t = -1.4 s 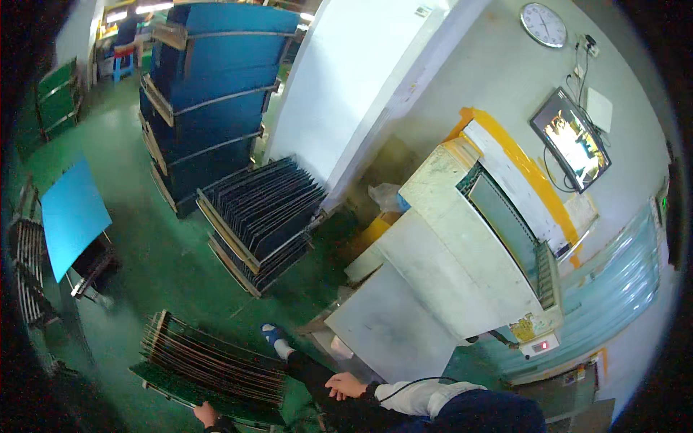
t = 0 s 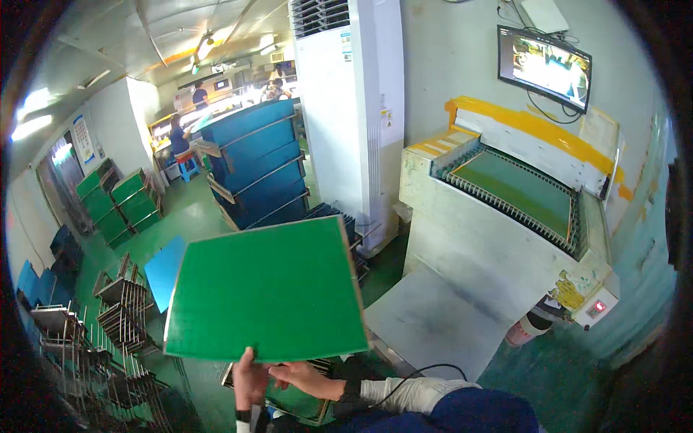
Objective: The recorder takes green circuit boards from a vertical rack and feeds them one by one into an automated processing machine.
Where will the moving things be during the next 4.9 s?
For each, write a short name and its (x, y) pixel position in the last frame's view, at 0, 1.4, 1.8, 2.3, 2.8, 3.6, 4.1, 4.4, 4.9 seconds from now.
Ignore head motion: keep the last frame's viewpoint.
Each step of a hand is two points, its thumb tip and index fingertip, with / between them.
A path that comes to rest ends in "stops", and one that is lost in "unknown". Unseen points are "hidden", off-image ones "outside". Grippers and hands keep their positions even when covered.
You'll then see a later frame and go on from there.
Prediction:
green circuit board: (265, 290) (495, 235) (497, 236) (501, 232) (497, 224) (500, 213) (499, 222) (501, 222) (502, 216)
left hand: (248, 351)/(260, 347) (283, 404)/(286, 405) (288, 406)/(290, 407) (282, 407)/(287, 406) (279, 403)/(284, 403) (282, 407)/(286, 407) (277, 411)/(281, 407) stops
right hand: (275, 371)/(269, 368) (491, 275)/(487, 277) (493, 273)/(490, 277) (503, 263)/(503, 267) (504, 266)/(504, 271) (511, 249)/(511, 254) (503, 259)/(502, 263) (503, 257)/(502, 261) (507, 249)/(506, 252)

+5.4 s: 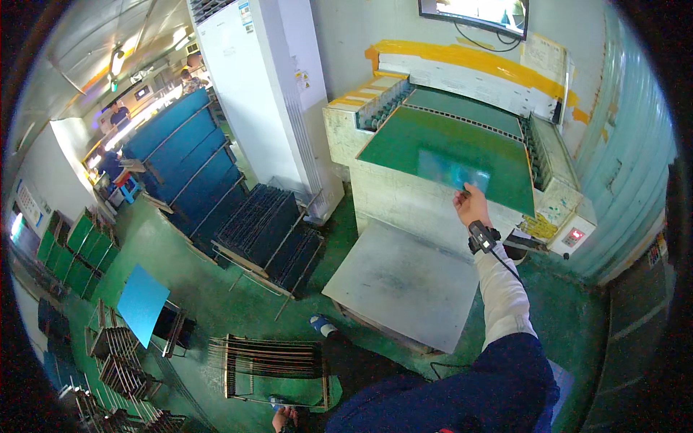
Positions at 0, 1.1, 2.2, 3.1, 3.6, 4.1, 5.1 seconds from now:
green circuit board: (454, 154) (454, 150) (457, 144) (455, 132) stops
left hand: (280, 411)/(283, 405) (281, 410)/(284, 405) (279, 409)/(283, 406) (279, 416)/(282, 414) (283, 417)/(287, 414) (282, 422)/(283, 418) (280, 423)/(284, 420)
right hand: (468, 184)/(466, 188) (468, 177)/(467, 182) (470, 168)/(466, 173) (427, 195)/(420, 200) (353, 284)/(351, 291) (330, 332)/(330, 337) (333, 356)/(337, 357)

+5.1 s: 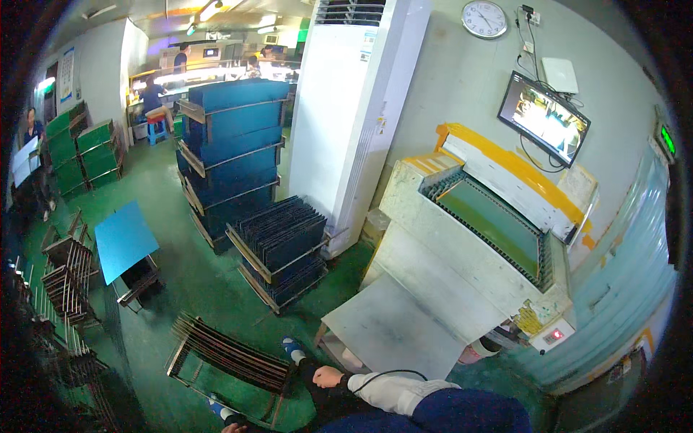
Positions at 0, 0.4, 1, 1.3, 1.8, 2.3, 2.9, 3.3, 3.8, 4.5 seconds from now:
green circuit board: hidden hidden hidden hidden hidden hidden (235, 343) (233, 344) (229, 346) (229, 297)
right hand: (313, 380)/(315, 383) (314, 380)/(315, 383) (313, 382)/(316, 385) (315, 382)/(317, 384) (314, 382)/(314, 382) (285, 366)/(291, 366) (250, 346)/(258, 344) (246, 342)/(250, 343) (244, 351)/(247, 350) (259, 295)/(261, 294)

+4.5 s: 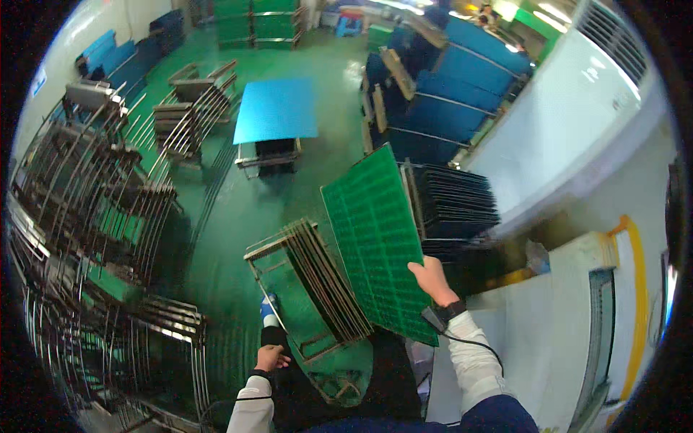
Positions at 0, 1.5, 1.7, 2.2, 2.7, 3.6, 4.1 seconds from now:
green circuit board: (379, 244) (575, 367) (582, 360) (583, 366) (586, 357) stops
left hand: (281, 347)/(283, 349) (284, 332)/(282, 336) (282, 334)/(279, 336) (286, 344)/(282, 341) (288, 347)/(286, 344) (289, 341)/(286, 341) (288, 350)/(282, 344)
right hand: (414, 265)/(414, 263) (563, 380)/(562, 376) (569, 371)/(566, 366) (575, 363)/(570, 359) (578, 359)/(573, 355) (583, 353)/(576, 350) (581, 352)/(576, 348)

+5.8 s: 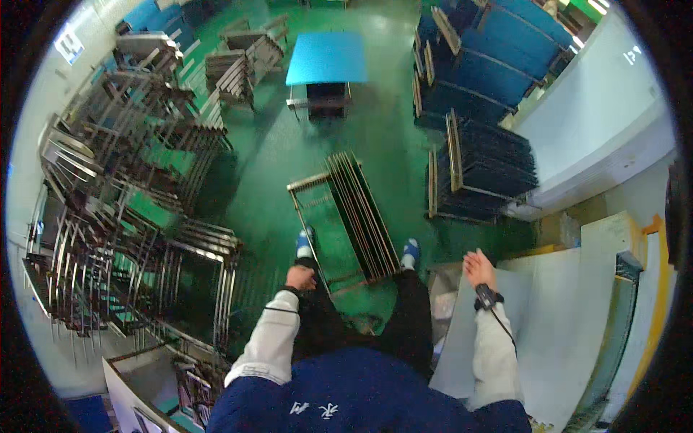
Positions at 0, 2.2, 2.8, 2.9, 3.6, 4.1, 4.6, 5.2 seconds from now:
green circuit board: hidden (514, 209) (603, 313) (597, 336) (584, 359) (582, 362) (582, 363) (585, 357)
left hand: (316, 280)/(313, 281) (316, 261)/(315, 265) (302, 260)/(306, 264) (310, 262)/(310, 265) (308, 274)/(304, 267) (306, 276)/(303, 273) (308, 273)/(304, 270) (306, 267)/(306, 268)
right hand: (481, 250)/(471, 254) (549, 255)/(542, 251) (574, 351)/(573, 349) (570, 361)/(569, 358) (556, 370)/(556, 367) (560, 369)/(558, 366) (561, 366)/(561, 362) (567, 362)/(565, 359)

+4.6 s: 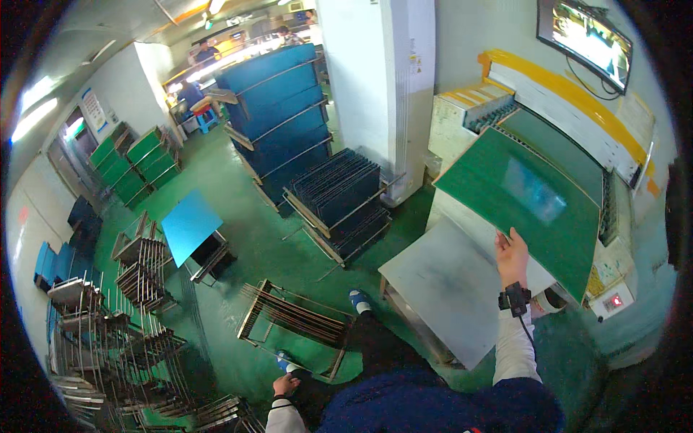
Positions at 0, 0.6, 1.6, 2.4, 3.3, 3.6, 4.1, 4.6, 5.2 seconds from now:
green circuit board: (525, 206) (521, 200) (527, 187) (533, 183) (532, 180) (533, 178) (536, 181) (529, 177) (541, 175)
right hand: (512, 231)/(510, 229) (512, 223)/(509, 224) (523, 210)/(515, 208) (528, 203)/(521, 201) (530, 199)/(523, 197) (527, 196)/(521, 195) (531, 198)/(527, 199) (522, 194)/(519, 196) (532, 187)/(528, 189)

